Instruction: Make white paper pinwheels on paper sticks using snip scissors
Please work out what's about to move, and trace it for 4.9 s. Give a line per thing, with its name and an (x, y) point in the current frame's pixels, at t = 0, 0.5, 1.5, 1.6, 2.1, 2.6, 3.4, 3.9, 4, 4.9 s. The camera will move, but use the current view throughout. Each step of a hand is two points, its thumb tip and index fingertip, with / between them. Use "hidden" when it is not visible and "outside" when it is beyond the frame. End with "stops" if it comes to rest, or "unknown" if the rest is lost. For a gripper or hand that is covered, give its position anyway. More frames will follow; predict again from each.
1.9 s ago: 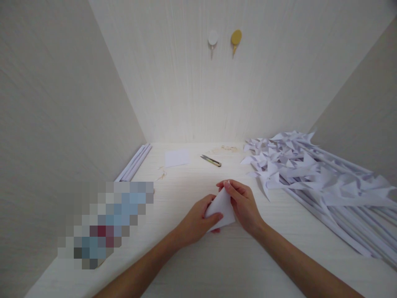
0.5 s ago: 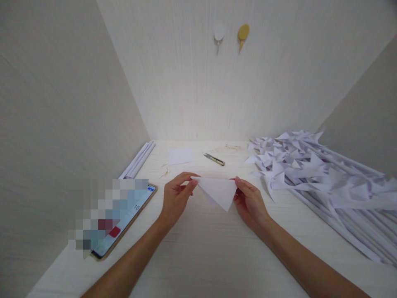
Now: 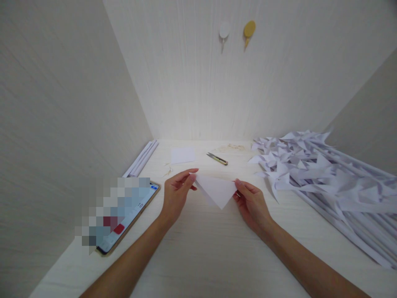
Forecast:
white paper square with diagonal creases: (218, 189) (215, 190) (201, 220) (206, 225) (209, 220) (212, 229) (213, 228) (209, 219) (209, 217) (198, 203)
left hand: (196, 175)/(198, 171) (192, 174)/(198, 176) (198, 178)/(201, 188) (204, 181)/(207, 191) (211, 186)/(207, 195) (222, 195)/(216, 204) (215, 190)/(212, 200) (206, 184)/(204, 195) (203, 182)/(201, 193) (188, 174)/(188, 183)
right hand: (235, 180)/(234, 185) (233, 182)/(232, 187) (203, 218)/(207, 226) (203, 215)/(210, 227) (206, 208)/(214, 220) (219, 190)/(222, 203) (216, 192)/(219, 209) (208, 199)/(216, 214) (207, 201)/(217, 216) (206, 206)/(219, 222)

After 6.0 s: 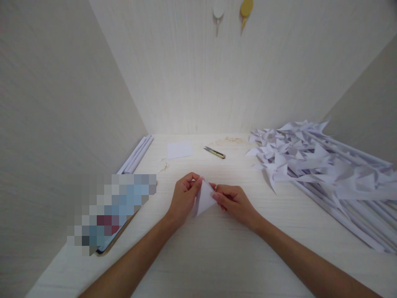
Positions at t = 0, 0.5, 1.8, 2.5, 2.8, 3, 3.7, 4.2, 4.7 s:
white paper square with diagonal creases: (205, 199) (209, 198) (208, 193) (204, 191) (204, 190) (205, 189) (186, 179) stops
gold-handled snip scissors: (216, 153) (216, 153) (216, 153) (216, 153) (216, 153) (216, 153) (212, 152) (214, 156) (211, 178)
left hand: (206, 177)/(205, 183) (208, 180)/(214, 181) (204, 178)/(210, 178) (197, 173)/(202, 174) (194, 172)/(199, 174) (196, 173)/(200, 173) (195, 170)/(199, 176) (196, 173)/(200, 178) (201, 175)/(201, 175)
right hand: (212, 194)/(224, 208) (214, 189)/(226, 202) (213, 188)/(221, 197) (204, 197)/(211, 213) (201, 206)/(208, 216) (204, 208)/(209, 219) (211, 153)/(216, 149) (218, 155)/(216, 154) (213, 171)/(207, 184)

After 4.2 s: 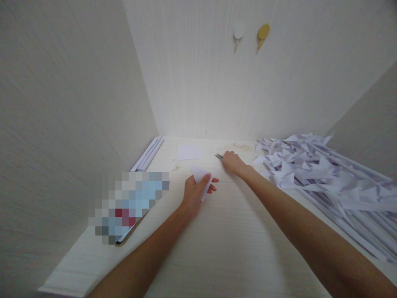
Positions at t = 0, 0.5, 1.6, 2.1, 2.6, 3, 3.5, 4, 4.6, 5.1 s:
white paper square with diagonal creases: (202, 179) (203, 179) (207, 180) (207, 180) (207, 180) (207, 180) (205, 181) (215, 181) (222, 192) (223, 191)
gold-handled snip scissors: (224, 160) (227, 179) (223, 184) (223, 183) (223, 184) (223, 184) (224, 183) (240, 179) (241, 177) (243, 177)
left hand: (211, 174)/(214, 180) (216, 177)/(215, 177) (216, 178)/(215, 179) (216, 178)/(216, 179) (216, 178)/(216, 179) (216, 178)/(215, 178) (215, 177)/(214, 178) (225, 185)/(222, 187) (216, 175)/(225, 183) (216, 180)/(217, 173)
right hand: (227, 160)/(225, 159) (226, 174)/(219, 186) (224, 180)/(224, 198) (223, 180)/(223, 199) (223, 181)/(224, 200) (222, 182)/(220, 199) (225, 180)/(221, 198) (225, 182)/(227, 183) (226, 188)/(228, 184) (230, 188)/(230, 184)

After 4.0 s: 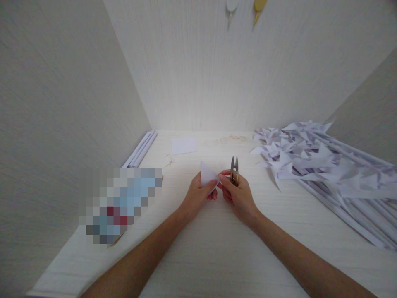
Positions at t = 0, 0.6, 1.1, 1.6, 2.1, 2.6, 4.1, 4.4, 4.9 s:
white paper square with diagonal creases: (208, 175) (216, 186) (218, 185) (213, 187) (211, 185) (216, 182) (221, 158) (212, 149) (217, 152)
gold-handled snip scissors: (234, 172) (235, 170) (236, 170) (230, 182) (233, 181) (244, 169) (243, 166) (239, 175) (236, 179)
left hand: (219, 179)/(217, 181) (209, 169)/(220, 177) (210, 174)/(212, 167) (215, 186)/(215, 173) (214, 182)/(217, 178) (211, 171)/(213, 177) (226, 161)/(222, 172) (224, 160)/(221, 163) (226, 160)/(225, 161)
right hand: (219, 176)/(222, 177) (220, 181)/(222, 177) (224, 182)/(225, 177) (220, 185)/(222, 185) (217, 188)/(221, 187) (226, 174)/(233, 181) (239, 166)/(234, 172) (240, 171)/(231, 177) (235, 172)/(229, 182)

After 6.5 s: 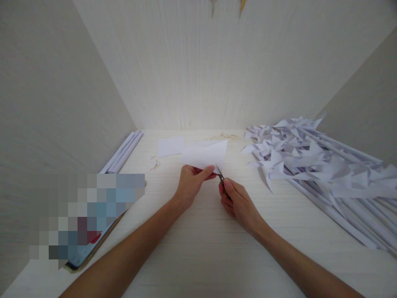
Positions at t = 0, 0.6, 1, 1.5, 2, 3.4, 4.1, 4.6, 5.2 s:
white paper square with diagonal creases: (205, 156) (207, 156) (209, 158) (211, 159) (210, 160) (213, 161) (213, 158) (224, 164) (204, 137)
gold-handled snip scissors: (223, 182) (224, 181) (224, 178) (225, 177) (225, 178) (225, 177) (238, 174) (267, 168) (224, 180)
left hand: (216, 166)/(217, 167) (218, 168)/(217, 167) (221, 171)/(219, 171) (223, 174)/(220, 172) (214, 167)/(212, 167) (214, 168)/(214, 166) (214, 167)/(212, 164) (222, 180)/(219, 182) (208, 156)/(205, 159)
right hand: (222, 178)/(223, 194) (223, 179)/(223, 194) (224, 178)/(223, 195) (225, 177)/(224, 194) (224, 178)/(224, 193) (224, 177)/(223, 193) (226, 177)/(227, 185) (249, 164)/(249, 173) (225, 177)/(216, 187)

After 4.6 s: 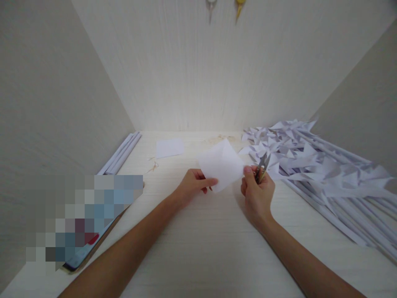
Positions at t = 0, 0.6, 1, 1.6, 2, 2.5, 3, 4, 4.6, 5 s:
white paper square with diagonal creases: (221, 165) (202, 139) (205, 143) (207, 147) (208, 146) (209, 147) (209, 148) (216, 155) stops
gold-handled snip scissors: (262, 169) (221, 181) (219, 185) (219, 184) (219, 182) (219, 180) (220, 179) (223, 175) stops
left hand: (219, 181)/(217, 183) (206, 157)/(202, 161) (208, 160)/(203, 166) (210, 162)/(205, 167) (210, 163)/(205, 169) (212, 164)/(207, 169) (214, 166)/(210, 171) (223, 174)/(220, 178) (224, 175)/(221, 179) (217, 169)/(213, 166)
right hand: (245, 165)/(246, 174) (222, 177)/(213, 187) (220, 179)/(211, 192) (221, 180)/(212, 193) (221, 179)/(215, 194) (221, 178)/(216, 193) (221, 178)/(217, 193) (224, 175)/(219, 191) stops

